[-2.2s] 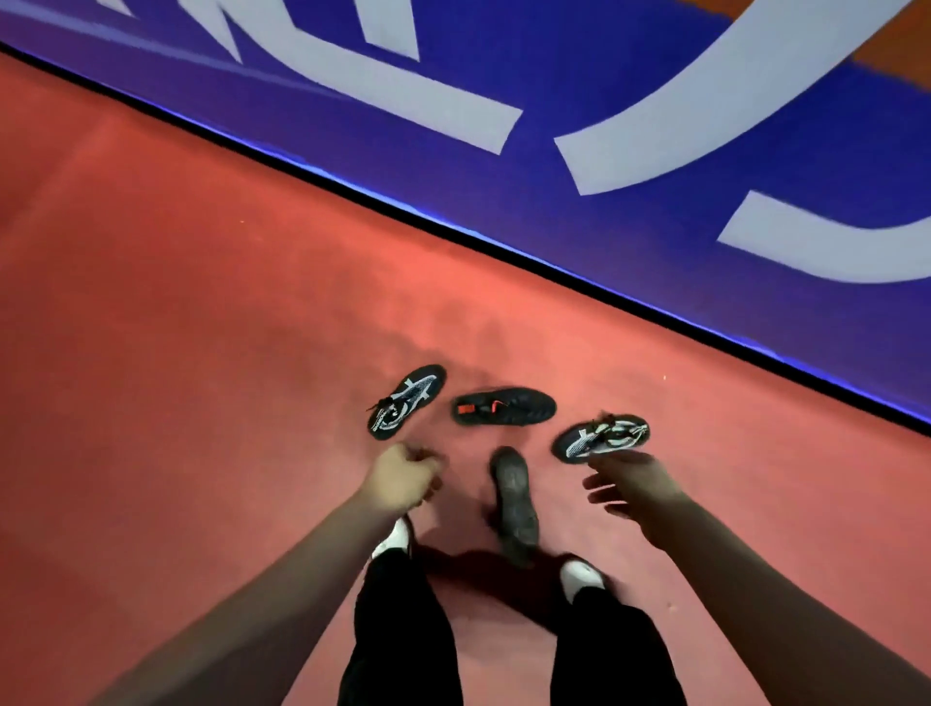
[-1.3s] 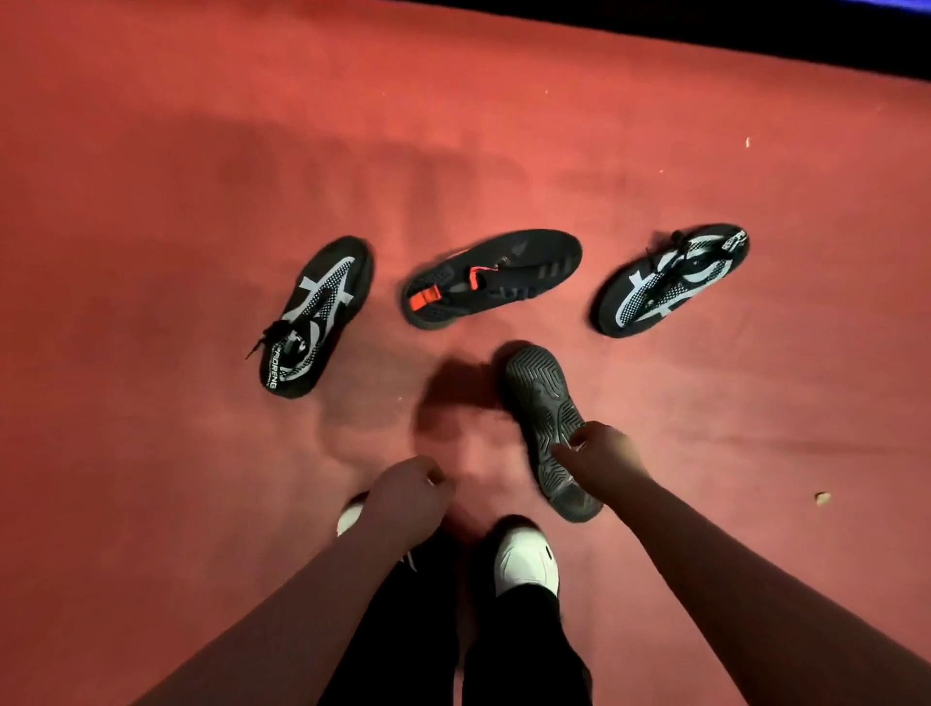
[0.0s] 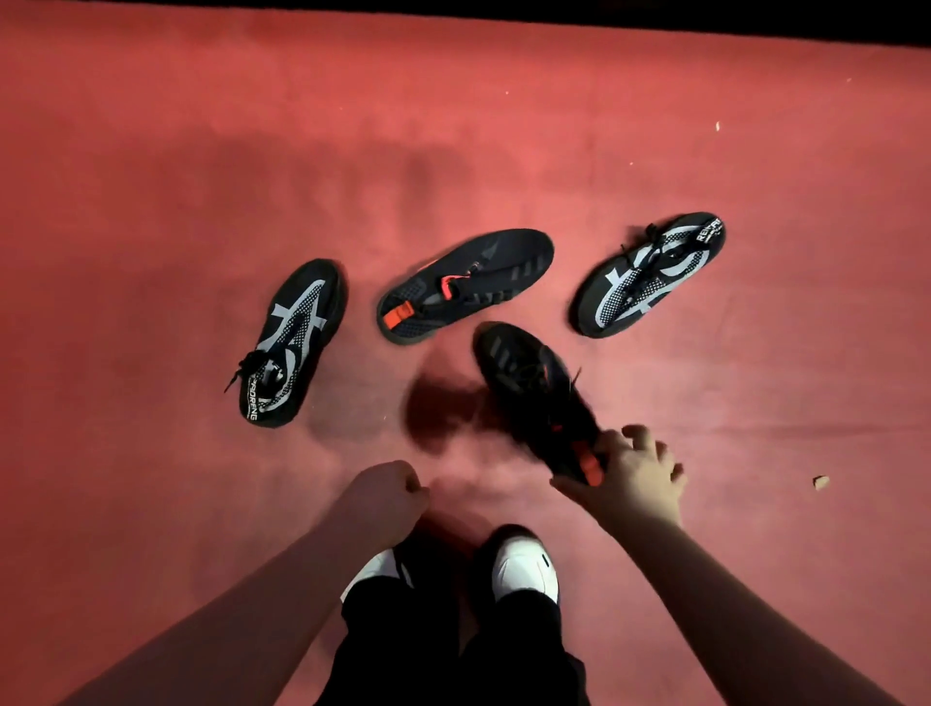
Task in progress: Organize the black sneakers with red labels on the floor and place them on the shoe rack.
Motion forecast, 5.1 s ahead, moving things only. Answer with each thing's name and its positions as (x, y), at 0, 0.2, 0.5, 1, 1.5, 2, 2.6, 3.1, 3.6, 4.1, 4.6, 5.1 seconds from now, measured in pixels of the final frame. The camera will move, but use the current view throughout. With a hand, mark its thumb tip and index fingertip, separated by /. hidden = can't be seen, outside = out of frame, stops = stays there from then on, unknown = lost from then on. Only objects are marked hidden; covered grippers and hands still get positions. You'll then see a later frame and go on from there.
black sneaker with red label: (538, 403) (557, 412) (558, 409) (550, 415) (550, 439) (814, 669) hidden hidden hidden hidden hidden hidden
black sneaker with red label: (465, 284) (465, 284) (465, 284) (468, 281) (485, 314) (641, 468) hidden hidden hidden hidden hidden hidden
left hand: (426, 481)/(414, 485) (432, 481)/(419, 485) (452, 475)/(438, 473) (407, 296)/(386, 278) (447, 358)/(440, 365) (580, 485)/(544, 471) unknown
right hand: (554, 479)/(598, 444) (562, 490)/(585, 471) (578, 483)/(596, 476) (582, 428)/(597, 417) (560, 463)/(563, 459) (783, 659)/(785, 676) unknown

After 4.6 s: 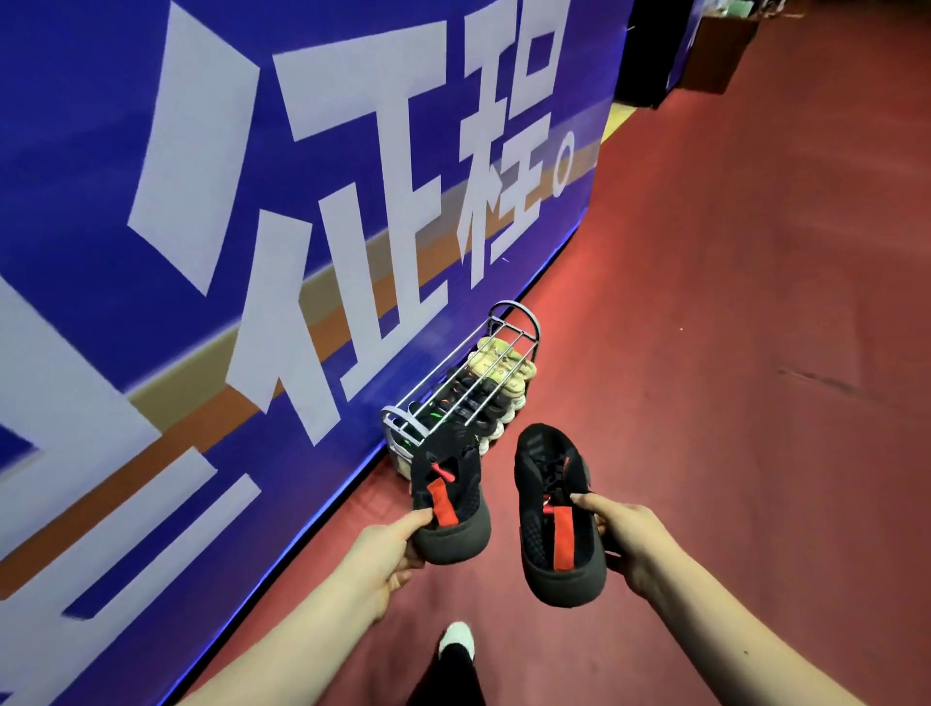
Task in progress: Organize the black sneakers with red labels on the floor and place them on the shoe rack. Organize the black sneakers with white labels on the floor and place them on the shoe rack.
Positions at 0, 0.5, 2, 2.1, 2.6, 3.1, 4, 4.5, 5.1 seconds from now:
black sneaker with red label: (559, 512) (529, 352) (450, 387) (447, 389) (443, 392) (440, 364) (440, 364) hidden hidden
black sneaker with red label: (448, 492) (474, 337) (427, 389) (425, 390) (420, 387) (420, 387) (420, 387) hidden hidden
left hand: (434, 510)/(434, 528) (471, 385)/(471, 397) (453, 443)/(446, 443) (452, 444)/(445, 449) (453, 447)/(453, 451) (437, 392)/(440, 388) (351, 578)/(364, 583) outside unknown
right hand: (569, 499)/(578, 515) (535, 352)/(543, 362) (464, 390)/(462, 395) (462, 392)/(460, 397) (460, 399)/(461, 401) (470, 362)/(474, 367) (373, 490)/(381, 490) outside unknown

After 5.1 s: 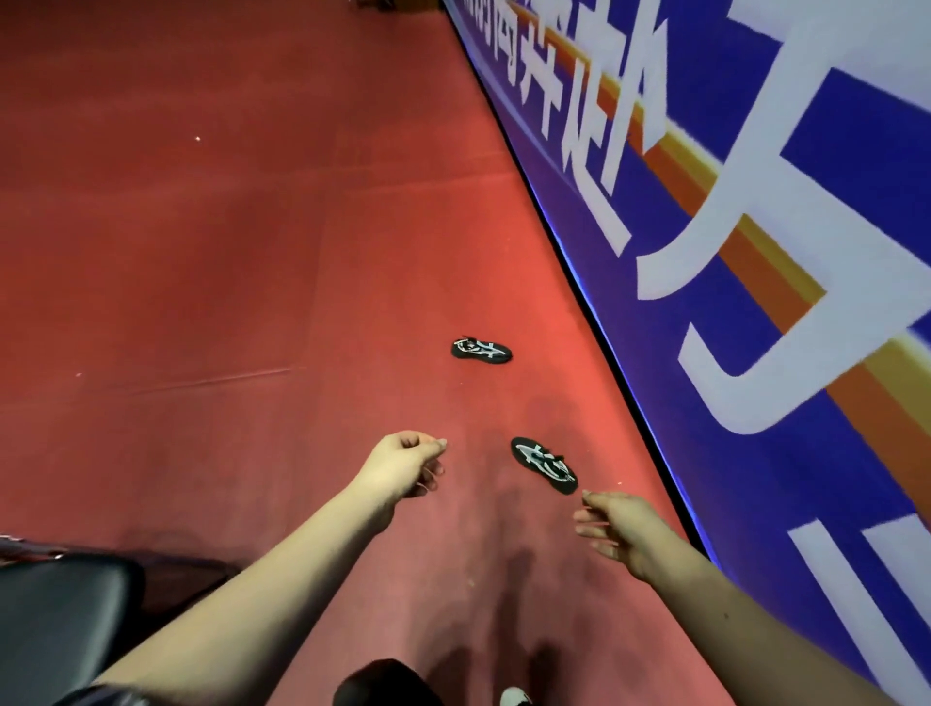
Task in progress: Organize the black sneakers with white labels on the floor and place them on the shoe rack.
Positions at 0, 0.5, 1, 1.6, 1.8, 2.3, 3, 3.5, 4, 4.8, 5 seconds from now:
black sneaker with white markings: (544, 464) (544, 464) (544, 464) (544, 464) (544, 464) (536, 459) (508, 396) (511, 389) (552, 321) (658, 507) (702, 629)
black sneaker with white markings: (482, 351) (482, 351) (482, 351) (482, 351) (482, 351) (482, 351) (480, 352) (491, 349) (543, 284) (707, 398) (763, 494)
left hand: (445, 443)/(441, 450) (432, 298)/(429, 301) (503, 268)/(501, 266) (503, 377)/(501, 377) (482, 391)/(480, 390) (480, 394)/(476, 394) (474, 363)/(480, 343) (485, 354)/(487, 345) (533, 285)/(545, 288) (683, 404)/(734, 400) (737, 499)/(798, 503)
right hand: (581, 492)/(585, 502) (546, 375)/(541, 381) (576, 354)/(570, 359) (523, 425)/(539, 438) (514, 447)/(540, 443) (526, 454)/(544, 442) (492, 387)/(521, 401) (499, 374)/(512, 393) (539, 303)/(545, 316) (644, 440)/(646, 485) (692, 544)/(688, 601)

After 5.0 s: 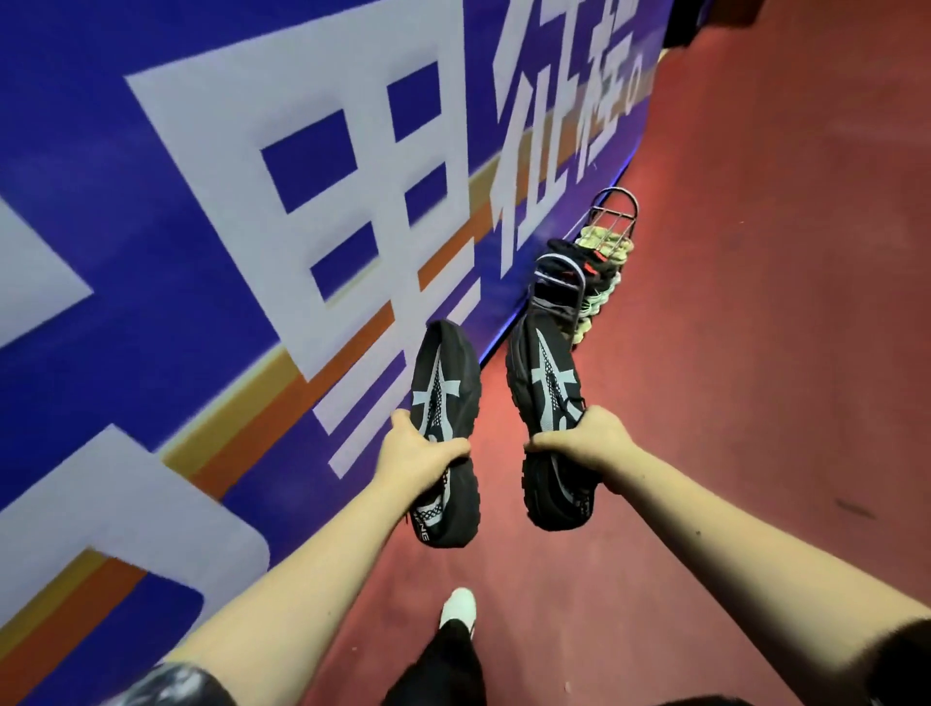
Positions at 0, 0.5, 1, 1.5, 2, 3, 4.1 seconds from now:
black sneaker with white markings: (551, 419) (608, 288) (706, 195) (725, 147) (714, 132) (608, 214) (596, 230)
black sneaker with white markings: (444, 434) (528, 265) (627, 189) (655, 153) (662, 143) (594, 222) (587, 237)
left hand: (466, 442)/(426, 418) (544, 269)/(517, 264) (641, 190)/(611, 193) (667, 152)/(640, 158) (673, 142)/(646, 151) (601, 219)/(588, 230) (598, 241)/(592, 248)
right hand: (525, 445)/(549, 432) (585, 289)/(603, 295) (694, 195)/(706, 200) (715, 146)/(725, 150) (712, 131)/(717, 135) (610, 212)/(610, 220) (609, 224)/(601, 225)

